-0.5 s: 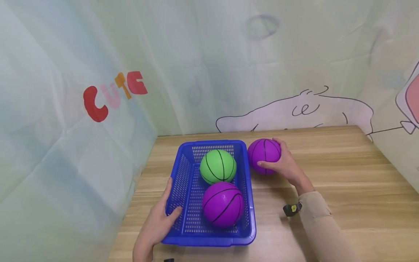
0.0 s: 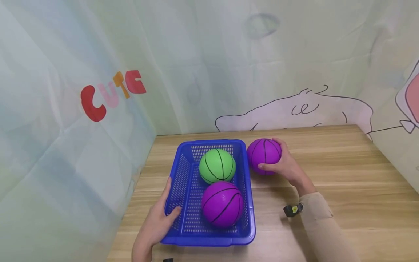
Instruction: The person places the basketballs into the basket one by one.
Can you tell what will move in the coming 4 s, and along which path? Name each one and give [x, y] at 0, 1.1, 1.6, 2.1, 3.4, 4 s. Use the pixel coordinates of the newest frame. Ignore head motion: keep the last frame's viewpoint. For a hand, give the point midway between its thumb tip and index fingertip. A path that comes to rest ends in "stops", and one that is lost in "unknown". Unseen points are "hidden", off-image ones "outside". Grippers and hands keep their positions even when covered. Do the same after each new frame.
purple basketball: [264, 156] [275, 137] [282, 130] [257, 131] [190, 152] [189, 167]
right hand: [258, 151] [270, 135] [278, 131] [252, 131] [185, 149] [183, 163]

